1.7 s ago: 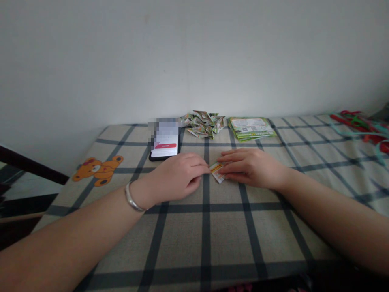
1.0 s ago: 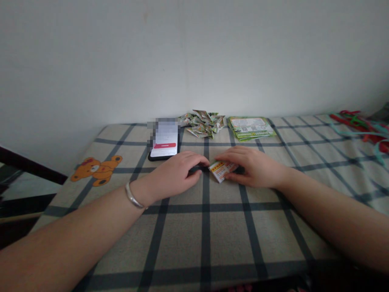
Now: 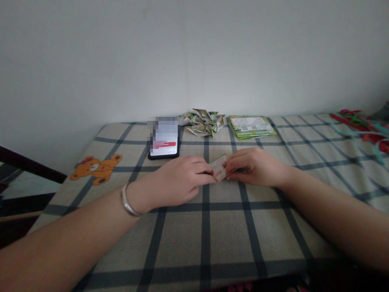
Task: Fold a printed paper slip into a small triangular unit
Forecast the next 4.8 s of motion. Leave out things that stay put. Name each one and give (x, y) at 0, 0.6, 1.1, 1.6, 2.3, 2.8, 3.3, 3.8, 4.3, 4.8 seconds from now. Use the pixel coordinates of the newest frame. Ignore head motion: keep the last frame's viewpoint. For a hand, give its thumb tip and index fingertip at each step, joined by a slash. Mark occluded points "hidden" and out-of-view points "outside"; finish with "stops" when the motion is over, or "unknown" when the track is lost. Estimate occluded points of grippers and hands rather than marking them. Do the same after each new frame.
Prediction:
white and yellow printed paper slip: (219, 168) (216, 171) (215, 170) (215, 171) (214, 170) (215, 170) (216, 173) (213, 169) (213, 161) (215, 156)
left hand: (201, 183)/(217, 184) (195, 177)/(212, 179) (193, 167)/(205, 161) (194, 167)/(207, 159) (198, 168)/(207, 164) (201, 169)/(207, 165) (202, 172)/(208, 167) (205, 167)/(207, 164) (203, 161)/(205, 155) (202, 160)/(203, 159)
right hand: (229, 179)/(223, 177) (222, 172)/(220, 168) (219, 166)/(215, 163) (216, 163)/(214, 163) (215, 164)/(214, 164) (216, 163)/(214, 162) (216, 165)/(214, 163) (221, 159)/(217, 161) (220, 155)/(219, 156) (221, 150)/(222, 151)

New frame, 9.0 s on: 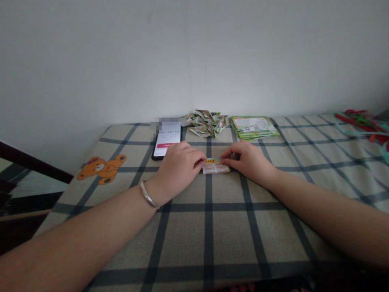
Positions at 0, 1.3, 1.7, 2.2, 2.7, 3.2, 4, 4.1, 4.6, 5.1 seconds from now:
left hand: (204, 162)/(205, 163) (198, 177)/(208, 170) (195, 185)/(209, 176) (199, 186)/(206, 179) (198, 181)/(207, 176) (199, 179)/(203, 180) (195, 180)/(204, 182) stops
right hand: (222, 160)/(221, 160) (228, 172)/(218, 171) (222, 175)/(221, 174) (222, 176)/(218, 173) (224, 179)/(216, 178) (223, 180)/(216, 178) (230, 180)/(221, 180) (229, 179)/(222, 180) (231, 178)/(225, 179) (234, 178)/(228, 179)

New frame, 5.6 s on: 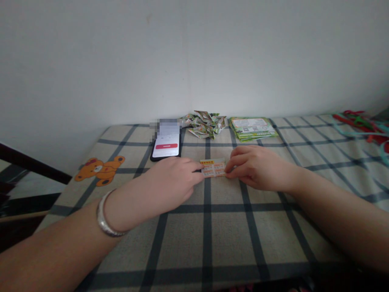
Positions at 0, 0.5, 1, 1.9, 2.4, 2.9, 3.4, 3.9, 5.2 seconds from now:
white and yellow printed paper slip: (213, 169) (212, 170) (212, 169) (220, 165) (217, 162) (212, 164) (212, 163) (212, 166) (212, 169)
left hand: (193, 182)/(199, 183) (192, 182)/(198, 185) (202, 175)/(206, 162) (206, 168)/(214, 167) (210, 175)/(215, 174) (207, 174)/(207, 163) (206, 171)/(202, 159) (201, 165)/(208, 162) (206, 176)/(210, 176)
right hand: (236, 176)/(229, 183) (237, 176)/(230, 184) (233, 170)/(226, 176) (229, 161)/(221, 162) (228, 161)/(222, 164) (227, 167)/(218, 164) (223, 181)/(215, 179) (229, 180)/(219, 184) (217, 166)/(216, 167)

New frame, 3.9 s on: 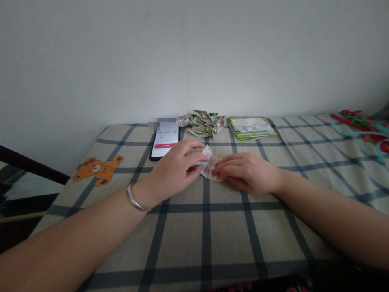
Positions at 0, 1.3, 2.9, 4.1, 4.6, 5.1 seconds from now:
left hand: (200, 164)/(207, 161) (205, 174)/(209, 175) (205, 178)/(211, 179) (201, 180)/(213, 180) (200, 180)/(213, 180) (200, 179)/(211, 182)
right hand: (227, 179)/(217, 182) (215, 165)/(215, 166) (217, 172)/(215, 171) (221, 172)/(218, 173) (219, 181)/(214, 179) (223, 176)/(224, 179)

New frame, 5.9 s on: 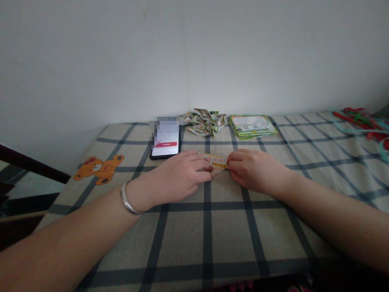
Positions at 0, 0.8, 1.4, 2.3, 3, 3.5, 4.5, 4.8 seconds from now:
left hand: (202, 180)/(212, 181) (201, 178)/(212, 181) (205, 177)/(214, 178) (205, 170)/(204, 171) (199, 164)/(205, 166) (197, 166)/(203, 167) stops
right hand: (232, 170)/(234, 175) (235, 166)/(234, 169) (231, 164)/(233, 166) (219, 176)/(221, 172) (226, 164)/(217, 156) (226, 171)/(219, 161) (227, 167)/(219, 159) (230, 161)/(224, 159)

